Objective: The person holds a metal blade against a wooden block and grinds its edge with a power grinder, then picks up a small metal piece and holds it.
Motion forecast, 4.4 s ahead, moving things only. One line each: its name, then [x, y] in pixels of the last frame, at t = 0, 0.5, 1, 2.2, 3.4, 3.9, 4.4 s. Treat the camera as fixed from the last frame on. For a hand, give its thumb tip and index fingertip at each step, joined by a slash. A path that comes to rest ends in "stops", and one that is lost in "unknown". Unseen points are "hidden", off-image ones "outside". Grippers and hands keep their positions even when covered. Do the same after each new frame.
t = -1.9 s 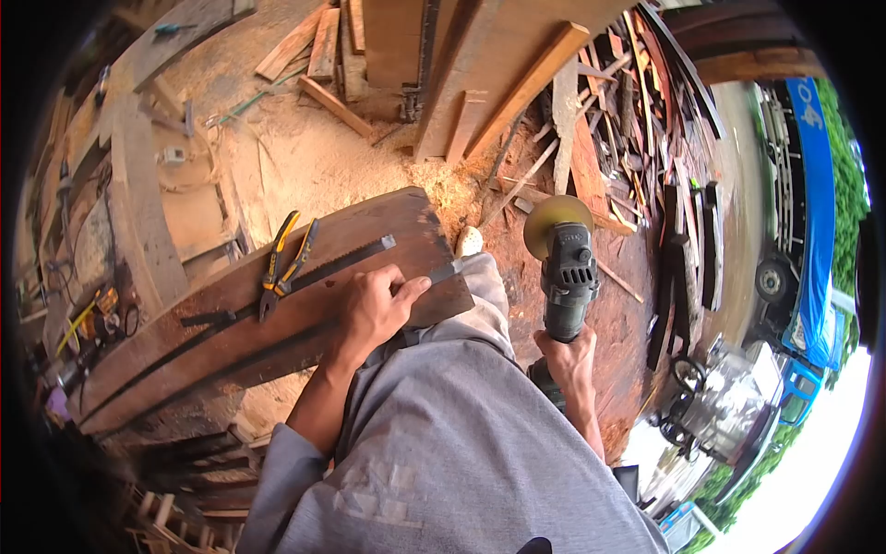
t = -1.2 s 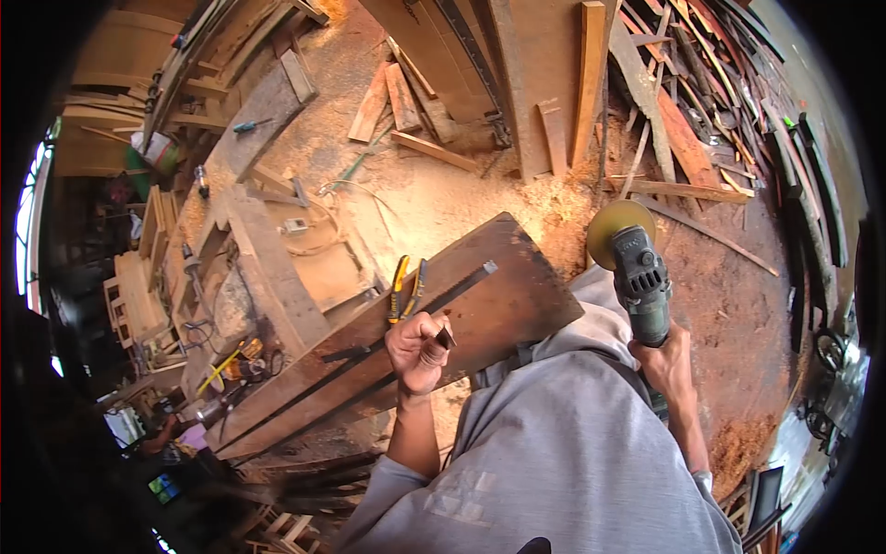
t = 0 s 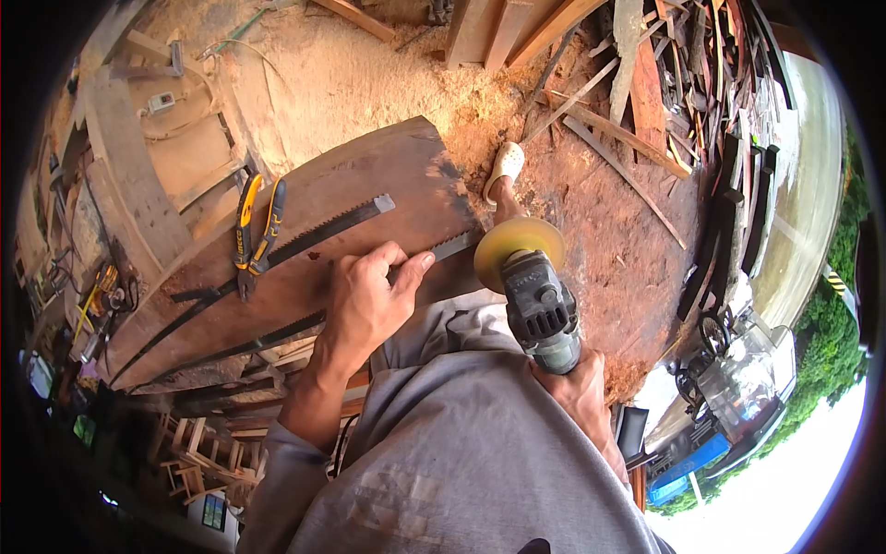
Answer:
angle grinder with yellow disc: [537, 299] [540, 285] [541, 272] [541, 255] [541, 254] [540, 255] [559, 251]
right hand: [539, 357]/[545, 342] [540, 349]/[549, 336] [542, 336]/[549, 322] [545, 320]/[549, 310] [542, 324]/[548, 310] [544, 323]/[550, 310] [555, 321]/[562, 308]

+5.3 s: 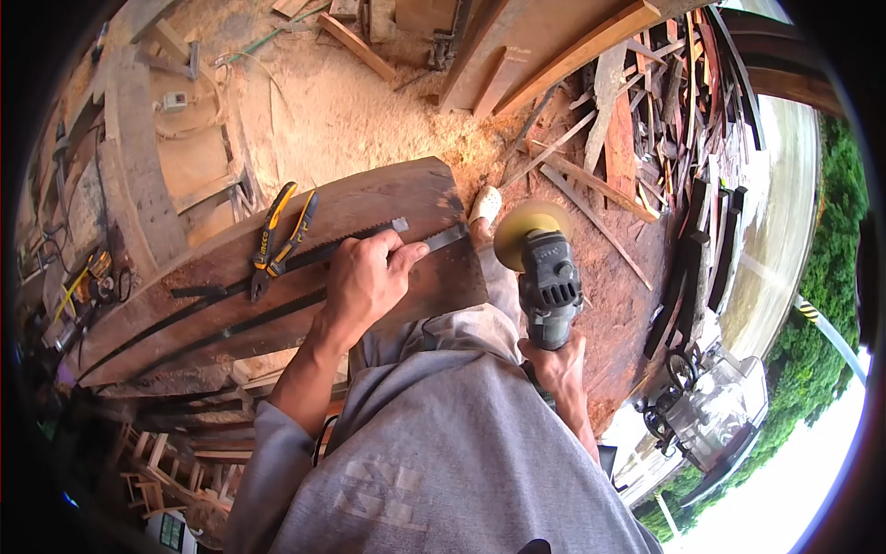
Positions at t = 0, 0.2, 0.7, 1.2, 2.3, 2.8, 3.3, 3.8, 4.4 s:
angle grinder with yellow disc: [548, 277] [528, 272] [520, 261] [521, 258] [519, 256] [519, 255] [518, 257] [518, 260] [556, 278]
right hand: [528, 338]/[534, 331] [520, 335]/[526, 330] [520, 326]/[527, 324] [521, 325]/[529, 319] [521, 320]/[528, 316] [523, 321]/[529, 316] [526, 321]/[530, 315] [524, 327]/[530, 323] [542, 345]/[552, 347]

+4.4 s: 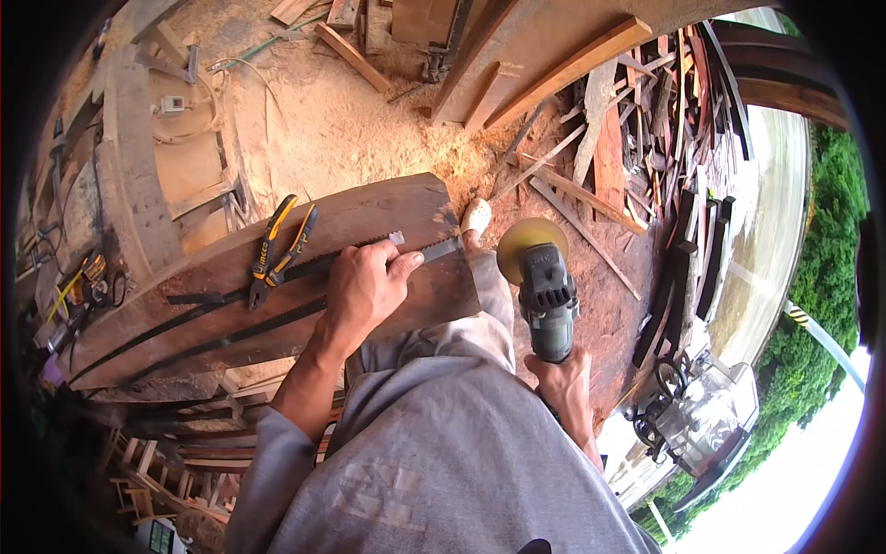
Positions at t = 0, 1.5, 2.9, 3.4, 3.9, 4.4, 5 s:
angle grinder with yellow disc: [545, 289] [511, 280] [508, 237] stops
right hand: [532, 355]/[541, 357] [519, 349]/[528, 343] [510, 301]/[519, 298] stops

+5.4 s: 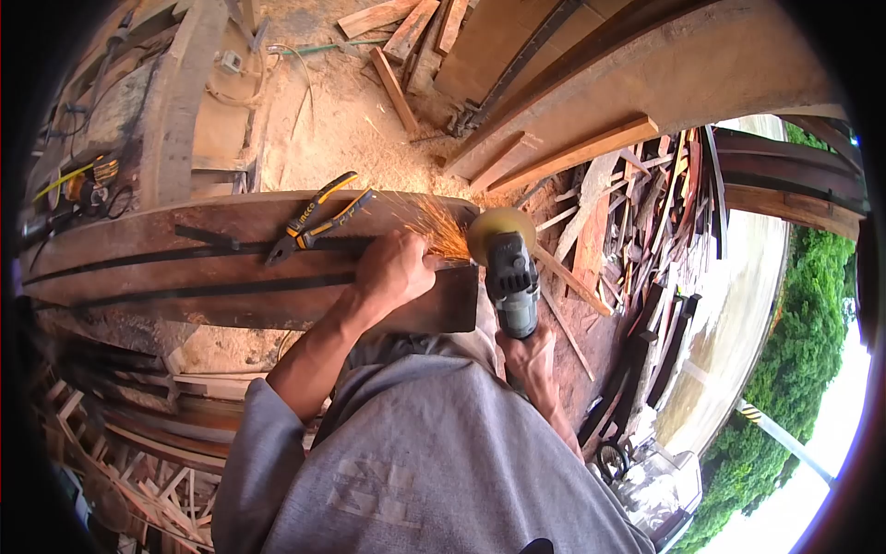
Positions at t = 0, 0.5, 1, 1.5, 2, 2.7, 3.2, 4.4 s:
angle grinder with yellow disc: [511, 273] [509, 276] [510, 277] [511, 273] [515, 271] [528, 326] [516, 324] [515, 316]
long toothed metal saw blade: [271, 285] [271, 285] [271, 285] [270, 284] [271, 285] [284, 286] [296, 286] [297, 286]
right hand: [508, 328]/[512, 332] [503, 330]/[512, 331] [507, 331]/[511, 332] [503, 330]/[512, 333] [507, 329]/[513, 333] [518, 348]/[527, 345] [519, 385]/[529, 384] [522, 378]/[530, 372]

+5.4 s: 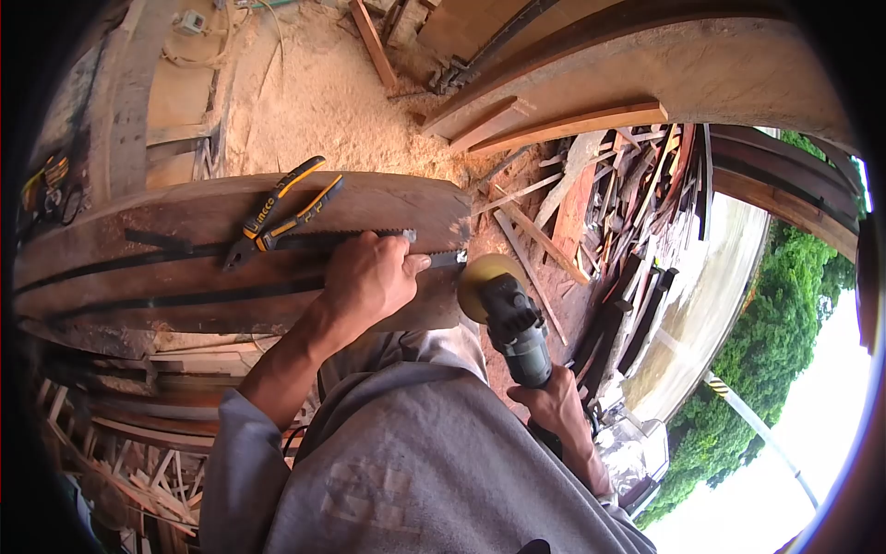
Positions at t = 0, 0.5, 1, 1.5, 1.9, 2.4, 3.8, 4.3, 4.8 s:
angle grinder with yellow disc: [511, 319] [518, 316] [524, 297] [520, 290] [517, 289] [513, 292] [505, 312] stops
right hand: [516, 387]/[526, 378] [522, 379]/[532, 369] [526, 362]/[537, 356] [527, 349]/[539, 344] [528, 350]/[536, 337] [528, 354]/[535, 340] [494, 341]/[501, 331] [515, 381]/[522, 366] [517, 383]/[523, 369]

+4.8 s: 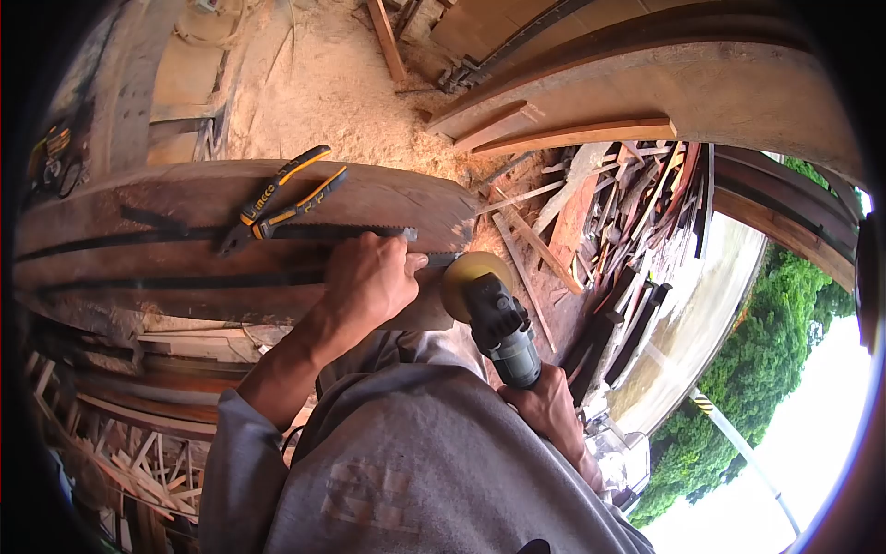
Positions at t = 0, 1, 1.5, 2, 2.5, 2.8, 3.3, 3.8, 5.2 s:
angle grinder with yellow disc: [497, 317] [497, 314] [557, 311] [518, 254] [506, 262] [503, 258] [503, 257] [504, 241] [504, 258]
long toothed metal saw blade: [257, 280] [258, 280] [253, 274] [216, 284] [215, 280] [216, 277] stops
left hand: [418, 256]/[397, 257] [420, 255]/[398, 256] [423, 253]/[394, 255] [416, 245]/[391, 246] [416, 249]/[393, 242] [417, 248]/[397, 238] [403, 249]/[390, 240] stops
right hand: [508, 389]/[515, 376] [511, 385]/[519, 373] [538, 379]/[550, 375] [499, 319]/[509, 315] [504, 322]/[513, 319] [504, 321]/[508, 310] [504, 319]/[507, 305] [493, 266]/[494, 266] [501, 299]/[503, 281]

